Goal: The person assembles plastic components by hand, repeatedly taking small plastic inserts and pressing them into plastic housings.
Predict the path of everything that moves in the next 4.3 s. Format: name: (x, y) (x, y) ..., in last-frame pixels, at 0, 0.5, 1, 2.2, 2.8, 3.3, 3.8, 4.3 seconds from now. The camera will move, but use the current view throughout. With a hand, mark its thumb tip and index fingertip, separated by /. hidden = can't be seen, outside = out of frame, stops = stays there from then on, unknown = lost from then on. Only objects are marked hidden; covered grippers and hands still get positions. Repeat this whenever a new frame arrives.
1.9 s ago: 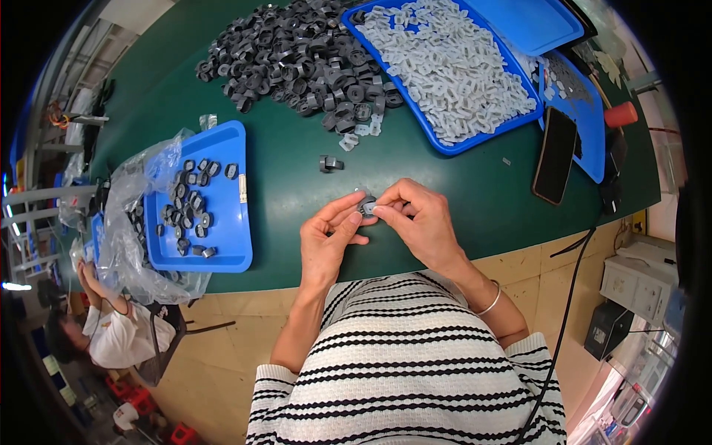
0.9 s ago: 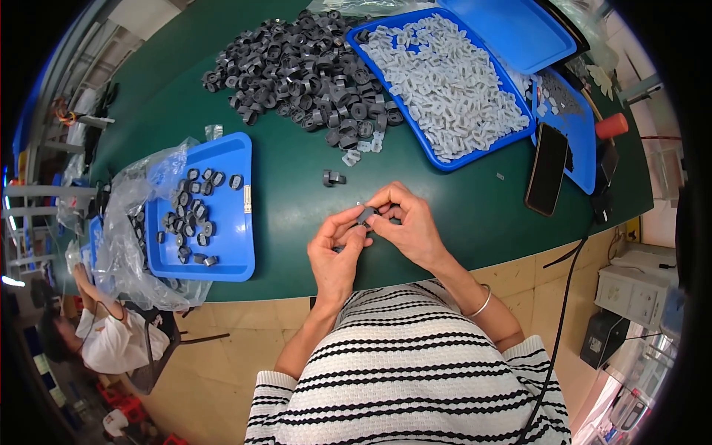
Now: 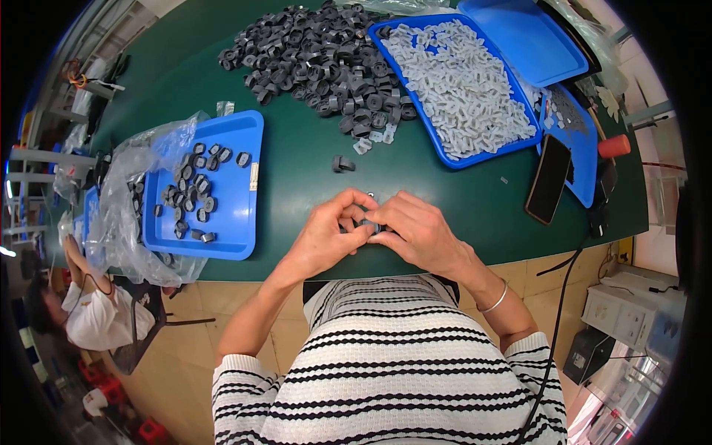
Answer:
dark gray plastic housing: (373, 227) (375, 232) (375, 215) hidden (355, 224) (363, 226) (364, 228) (370, 227)
translucent white plastic insert: (365, 144) (365, 144) (365, 144) hidden (390, 199) (385, 204) (381, 207) (379, 209)
left hand: (372, 228)/(373, 207) (375, 224)/(372, 219) (366, 215)/(367, 216) (375, 210)/(364, 189) (356, 193)/(375, 200) (364, 193)/(382, 205) (364, 191)/(378, 213) (365, 190)/(380, 217)
right hand: (376, 240)/(372, 220) (378, 244)/(372, 223) (383, 212)/(380, 215) (376, 150)/(375, 142) (397, 202)/(390, 194) (395, 208)/(398, 204) (390, 212)/(397, 208) (384, 211)/(393, 212)

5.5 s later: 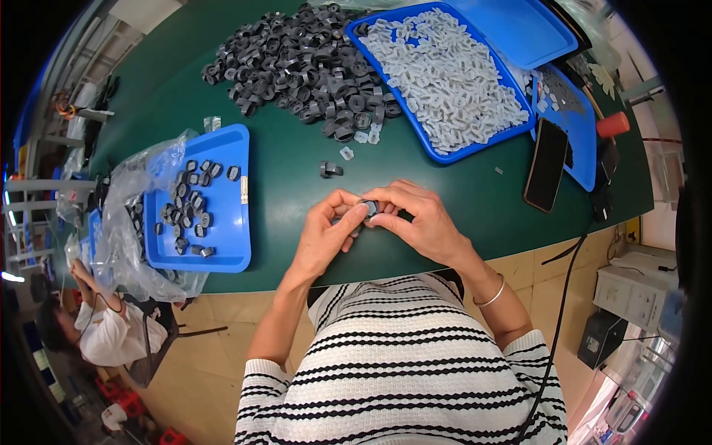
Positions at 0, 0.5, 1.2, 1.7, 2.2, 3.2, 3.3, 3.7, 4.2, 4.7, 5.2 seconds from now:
dark gray plastic housing: (337, 221) (343, 221) (349, 235) hidden hidden hidden hidden hidden hidden hidden hidden
dark gray plastic housing: (369, 208) (371, 219) (363, 209) (350, 208) (302, 221) (218, 246) stops
dark gray plastic housing: (330, 169) (330, 169) (330, 169) (330, 169) (330, 169) (311, 191) (317, 193) (354, 199) (370, 196) stops
translucent white plastic insert: (346, 152) (346, 152) (346, 152) (346, 152) (345, 164) (342, 187) (349, 188) (375, 191) (379, 195) (376, 196) (372, 197)
left hand: (359, 204)/(361, 208) (370, 223)/(364, 217) (351, 203)/(357, 215) (343, 214)/(342, 215) (258, 200)/(251, 183) (300, 192)/(315, 178) (303, 193)/(323, 183) (343, 191)/(353, 186) (359, 196)/(363, 188) (361, 199)/(364, 187) (364, 200)/(366, 188)
right hand: (376, 220)/(368, 198) (379, 231)/(368, 209) (371, 210)/(370, 203) (363, 214)/(360, 199) (357, 160)/(351, 148) (356, 186)/(351, 178) (355, 189)/(347, 177) (382, 197)/(379, 187) (387, 198)/(388, 188) (385, 196)/(389, 192) (380, 198)/(387, 195)

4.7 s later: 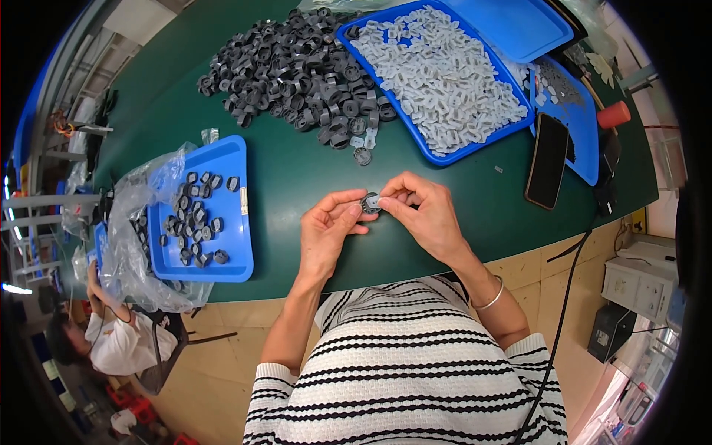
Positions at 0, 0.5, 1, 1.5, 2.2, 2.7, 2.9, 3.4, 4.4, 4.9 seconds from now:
dark gray plastic housing: (370, 202) (369, 202) (367, 200) (363, 198) (371, 210) (371, 217) (367, 221) (367, 206) (333, 198) hidden
dark gray plastic housing: (363, 156) (363, 156) (363, 156) (363, 156) (363, 156) (363, 156) (363, 156) (363, 156) (363, 156) (364, 196)
translucent white plastic insert: (374, 201) (370, 203) hidden hidden (373, 210) (372, 216) (367, 219) (370, 208) hidden hidden
left hand: (359, 206)/(362, 193) (361, 207)/(363, 193) (361, 210)/(359, 193) (358, 207)/(356, 191) (368, 211)/(366, 196) (373, 216)/(368, 208) (369, 221)/(366, 213) (367, 211)/(366, 212) (338, 173)/(344, 173) (364, 200)/(357, 191)
right hand: (383, 202)/(386, 197) (378, 204)/(384, 200) (370, 202)/(372, 193) (363, 200)/(368, 195) (379, 221)/(372, 199) (378, 227)/(371, 208) (377, 231)/(371, 212) (374, 217)/(375, 208) (391, 158)/(382, 148) (401, 162)/(388, 151)

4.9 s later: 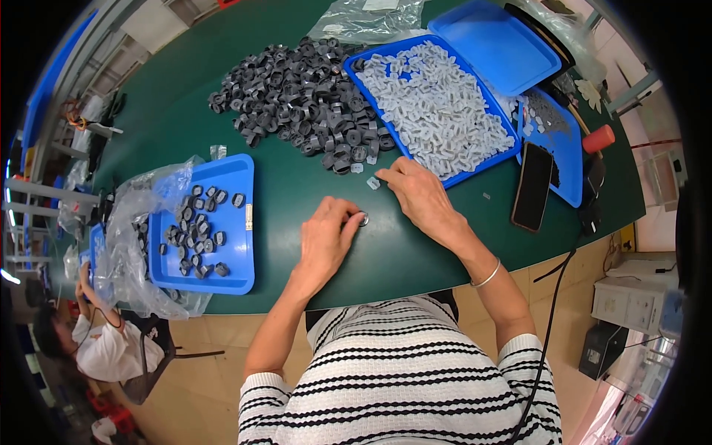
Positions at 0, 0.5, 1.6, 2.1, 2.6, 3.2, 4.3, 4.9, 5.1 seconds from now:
dark gray plastic housing: (363, 219) (378, 211) (372, 220) (371, 218) (368, 215) (369, 224) (365, 242) (365, 233) (365, 230)
translucent white plastic insert: (374, 182) (382, 188) (375, 219) (371, 219) (371, 221) (371, 223) (364, 240) hidden hidden
left hand: (363, 223)/(356, 214) (363, 231)/(354, 211) (369, 230)/(369, 207) (369, 231)/(369, 210) (366, 225)/(364, 204) (366, 223)/(363, 212) (367, 242)/(362, 234) (361, 234)/(361, 225) (354, 226)/(356, 236)
right hand: (398, 189)/(386, 179) (389, 195)/(386, 186) (383, 220)/(387, 223) (377, 221)/(383, 226) (372, 216)/(375, 210) (378, 232)/(373, 212) (374, 251)/(368, 232) (374, 232)/(371, 224) (373, 228)/(368, 222)

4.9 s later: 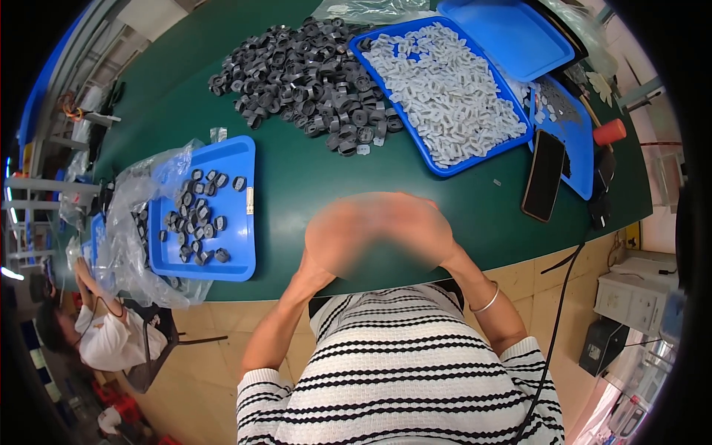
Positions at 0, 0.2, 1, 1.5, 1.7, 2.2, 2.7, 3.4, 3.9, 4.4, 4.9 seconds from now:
dark gray plastic housing: hidden hidden (321, 196) (318, 156) (319, 192) (311, 190) hidden hidden (343, 223) stops
dark gray plastic housing: (370, 218) (370, 215) (324, 184) hidden hidden hidden hidden hidden hidden hidden hidden
dark gray plastic housing: hidden hidden hidden (343, 152) (338, 187) (343, 199) (348, 211) (364, 202) (371, 208) stops
translucent white plastic insert: (363, 149) (363, 149) (365, 149) (368, 167) (369, 165) (372, 171) (385, 178) (382, 198) (373, 207) (374, 210) (375, 214)
left hand: (366, 220)/(366, 210) (358, 210)/(360, 221) (325, 162)/(332, 164) (342, 151)/(334, 152) (338, 190)/(324, 188) (328, 181)/(313, 181) (357, 213)/(339, 210) (367, 216)/(354, 196) (368, 218)/(363, 203) stops
right hand: (380, 218)/(376, 208) (379, 213)/(373, 206) (379, 157)/(377, 145) (380, 172)/(382, 165) (385, 175)/(386, 164) (379, 177)/(379, 165) (393, 185)/(389, 174) (394, 204)/(391, 192) (395, 214)/(388, 208) (393, 220)/(387, 214) (386, 214)/(384, 210)

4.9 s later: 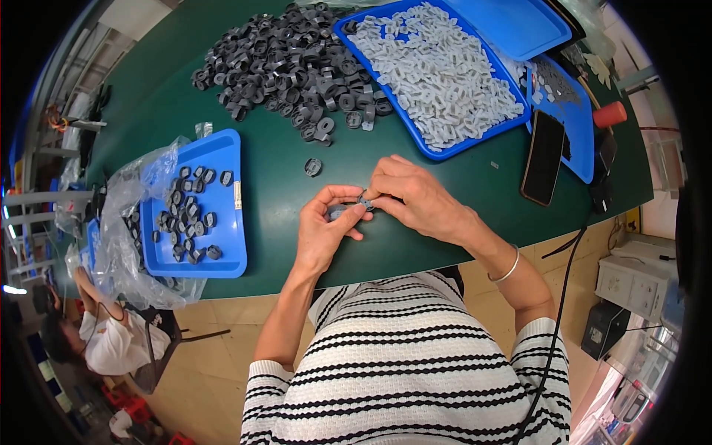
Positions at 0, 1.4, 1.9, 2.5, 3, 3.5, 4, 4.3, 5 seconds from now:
dark gray plastic housing: (313, 167) (313, 167) (313, 167) (313, 167) (313, 167) (326, 177) (359, 191) (371, 199) (370, 198)
translucent white plastic insert: (367, 126) (367, 126) (367, 126) (367, 126) (367, 125) (368, 155) (365, 190) (368, 190) (369, 198)
left hand: (362, 206)/(359, 192) (353, 203)/(356, 192) (365, 211)/(366, 202) (321, 214)/(326, 199) (273, 189)/(263, 175) (329, 191)/(321, 170) (360, 203)/(355, 181) (360, 203)/(361, 187) (362, 204)/(360, 189)
right hand: (378, 202)/(376, 197) (369, 216)/(361, 196) (373, 223)/(363, 204) (360, 214)/(348, 198) (381, 131)/(377, 129) (374, 163)/(375, 153) (376, 191)/(371, 186) (375, 183)/(371, 186) (383, 201)/(380, 191)

